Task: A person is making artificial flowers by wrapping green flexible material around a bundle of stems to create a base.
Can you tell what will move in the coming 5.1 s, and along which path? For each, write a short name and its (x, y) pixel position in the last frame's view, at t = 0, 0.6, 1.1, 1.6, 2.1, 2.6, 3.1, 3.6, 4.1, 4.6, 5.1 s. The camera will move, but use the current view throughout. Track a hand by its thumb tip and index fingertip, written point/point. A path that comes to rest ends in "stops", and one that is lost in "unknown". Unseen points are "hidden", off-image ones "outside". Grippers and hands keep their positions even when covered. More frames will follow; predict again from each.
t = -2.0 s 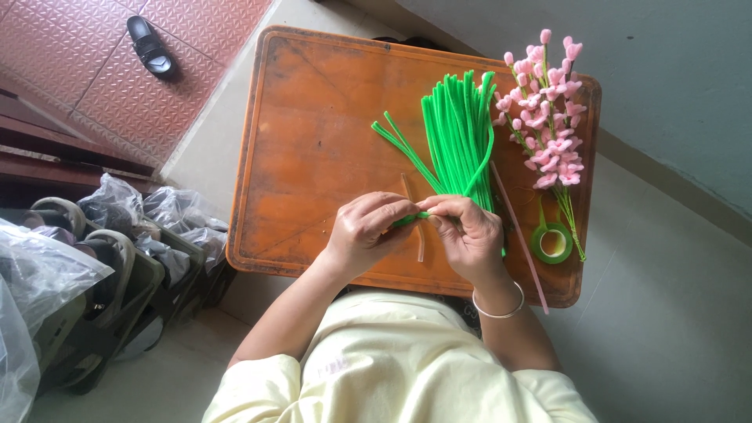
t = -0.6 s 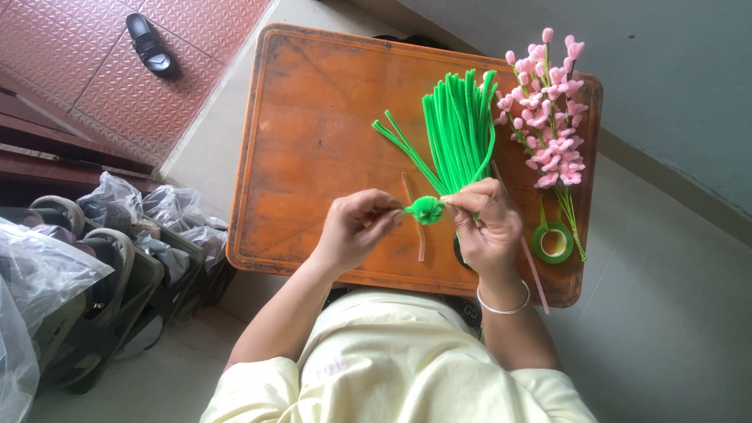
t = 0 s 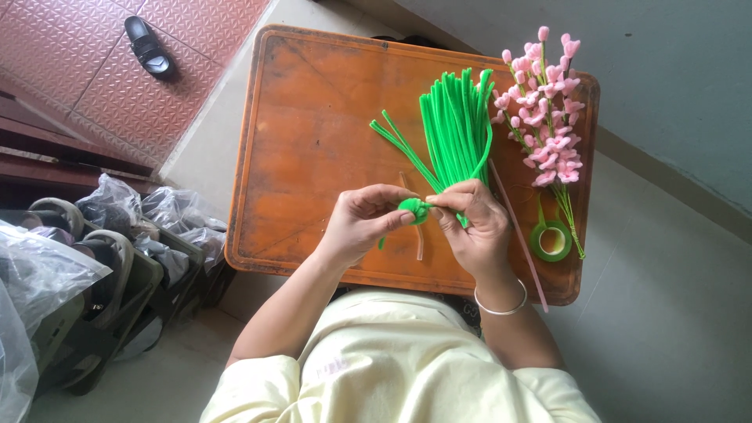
left hand: (417, 219)/(414, 198) (413, 214)/(409, 196) (415, 218)/(412, 200) (422, 220)/(420, 196) (417, 222)/(409, 204) (421, 220)/(412, 207) (422, 223)/(416, 215) (427, 231)/(417, 212) (423, 229)/(430, 222) (425, 228)/(426, 216) (424, 230)/(423, 217)
right hand: (429, 204)/(428, 202) (431, 207)/(431, 205) (433, 209)/(431, 206) (422, 210)/(430, 204) (431, 209)/(429, 203) (423, 220)/(428, 206) (425, 218)/(425, 208) (431, 217)/(428, 215) (431, 217)/(424, 206) (427, 220)/(427, 215) (426, 220)/(426, 217)

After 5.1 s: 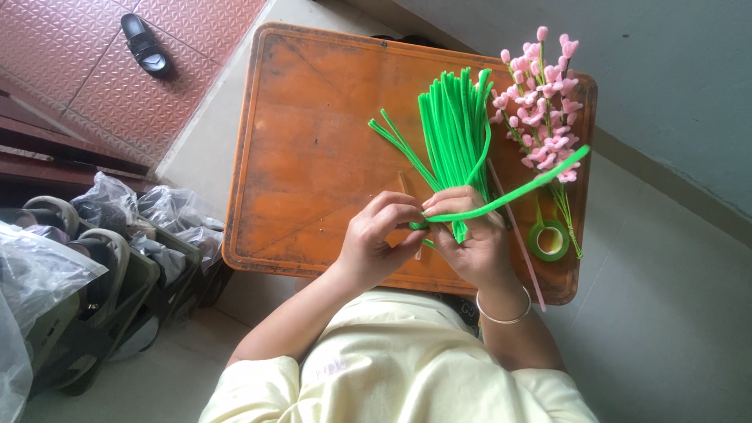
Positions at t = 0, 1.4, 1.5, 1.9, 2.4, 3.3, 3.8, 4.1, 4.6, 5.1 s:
green pipe cleaner with coiled bud: (422, 221) (419, 212) (418, 211) (412, 202) (413, 203) (411, 214) (408, 214) (406, 215) (470, 210) (447, 212)
left hand: (424, 229)/(423, 217) (422, 218)/(420, 197) (421, 216)/(419, 192) (401, 196)/(399, 186) (417, 215)/(411, 188) (418, 217)/(417, 198) (410, 217)/(413, 199) (410, 219)/(411, 197) (416, 218)/(412, 184) (456, 239)/(448, 188)
right hand: (426, 219)/(425, 216) (423, 228)/(415, 232) (423, 227)/(417, 229) (418, 225)/(421, 215) (424, 214)/(420, 214) (431, 213)/(433, 218) (425, 216)/(429, 209) (423, 211)/(413, 211) (457, 210)/(460, 210) (443, 229)/(455, 207)

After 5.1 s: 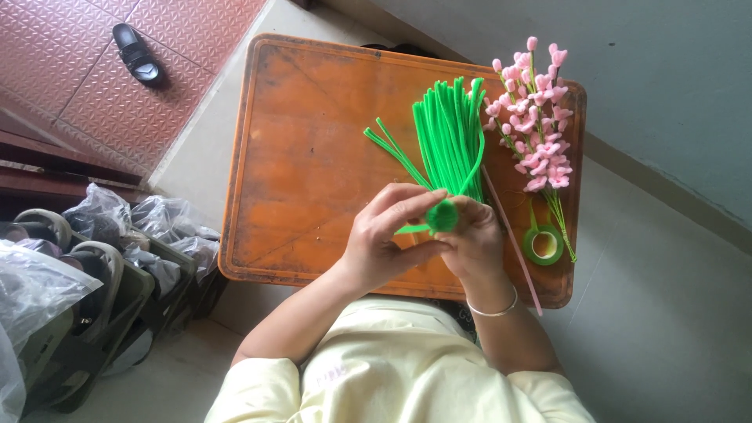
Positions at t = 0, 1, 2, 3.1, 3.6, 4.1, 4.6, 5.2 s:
green pipe cleaner with coiled bud: (442, 216) (420, 198) (416, 203) (416, 212) (413, 218) (409, 222) (410, 220) (407, 225)
left hand: (452, 242)/(443, 192) (409, 204)/(411, 204) (416, 216)/(411, 190) (413, 217)/(419, 190) (418, 230)/(419, 198) (413, 231)/(416, 205) (410, 221)/(419, 203) (414, 241)/(417, 220)
right hand: (438, 233)/(450, 211) (426, 206)/(432, 208) (425, 210)/(428, 208) (425, 219)/(427, 217) (417, 222)/(423, 216) (418, 224)/(421, 221) (415, 217)/(422, 219) (415, 221)/(417, 226)

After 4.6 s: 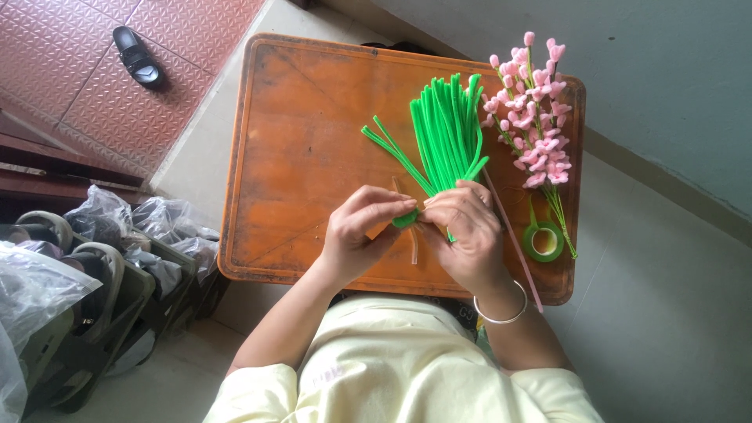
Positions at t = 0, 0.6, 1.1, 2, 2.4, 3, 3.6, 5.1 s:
left hand: (405, 220)/(413, 201) (409, 239)/(412, 218) (411, 234)/(409, 204) (403, 225)/(402, 203) (400, 225)/(403, 211) (403, 227)/(401, 205) (406, 240)/(404, 220) (408, 242)/(403, 225)
right hand: (410, 216)/(416, 217) (410, 219)/(412, 225) (416, 220)/(413, 224) (418, 222)/(410, 220) (410, 226)/(409, 223) (421, 220)/(420, 212) (412, 235)/(414, 225) (414, 230)/(411, 230)

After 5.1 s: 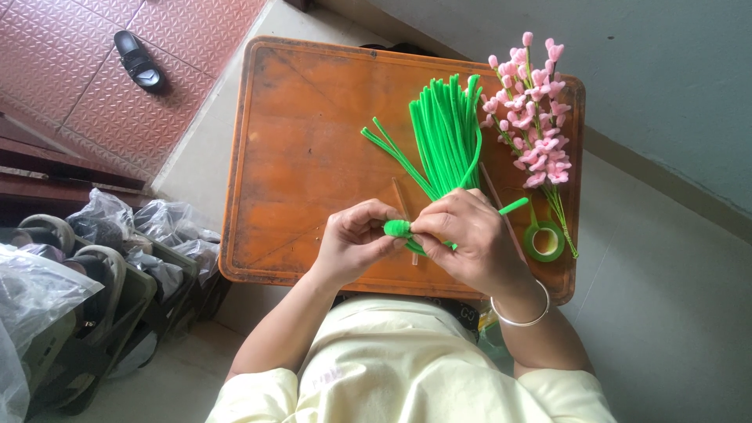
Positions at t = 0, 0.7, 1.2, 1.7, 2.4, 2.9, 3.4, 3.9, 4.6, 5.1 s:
green pipe cleaner with coiled bud: (397, 228) (400, 234) (397, 237) (397, 235) (398, 229) (398, 219) (399, 212) (397, 207) (401, 218) (400, 218)
left hand: (408, 242)/(402, 225) (407, 240)/(402, 225) (401, 234)/(404, 227) (395, 234)/(403, 223) (401, 232)/(402, 215) (396, 224)/(402, 205) (398, 221)/(397, 197) (377, 204)/(389, 184) (405, 231)/(404, 209) (399, 234)/(397, 180)
right hand: (413, 230)/(410, 230) (415, 230)/(415, 232) (414, 234)/(410, 234) (415, 230)/(412, 230) (423, 222)/(424, 224) (408, 224)/(406, 209) (417, 220)/(410, 205) (408, 219)/(408, 208) (415, 218)/(412, 215) (413, 226)/(411, 223)

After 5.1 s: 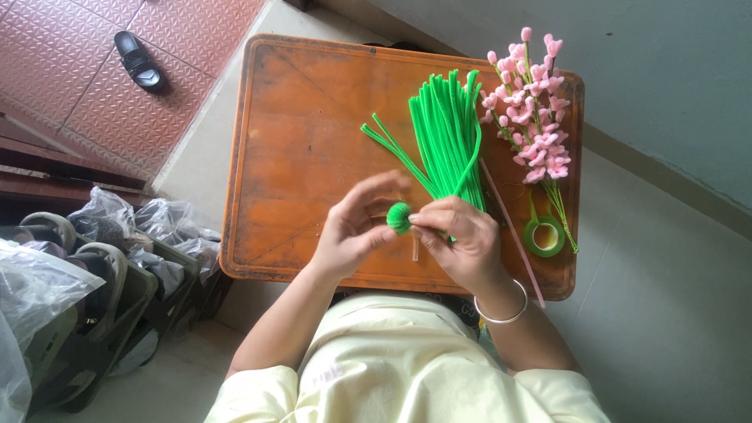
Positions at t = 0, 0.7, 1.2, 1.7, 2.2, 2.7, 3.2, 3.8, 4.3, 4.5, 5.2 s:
green pipe cleaner with coiled bud: (399, 216) (398, 224) (396, 221) (397, 218) (399, 221) (401, 216) (399, 215) (402, 216) (410, 225) (411, 221) (417, 209)
left hand: (399, 232)/(396, 178) (403, 237)/(404, 209) (394, 220)/(404, 202) (402, 227)/(402, 201) (410, 233)/(406, 201) (397, 209)/(407, 192) (403, 221)/(403, 196) (406, 224)/(407, 202) (421, 234)/(420, 206) (420, 234)/(421, 201) (415, 213)/(419, 211)
right hand: (413, 224)/(410, 221) (411, 227)/(412, 227) (405, 217)/(410, 221) (412, 219)/(406, 214) (412, 220)/(410, 215) (414, 214)/(414, 214) (407, 219)/(410, 211) (413, 212)/(414, 215) (414, 218)/(418, 217) (420, 215)/(417, 214) (418, 205)/(418, 204)

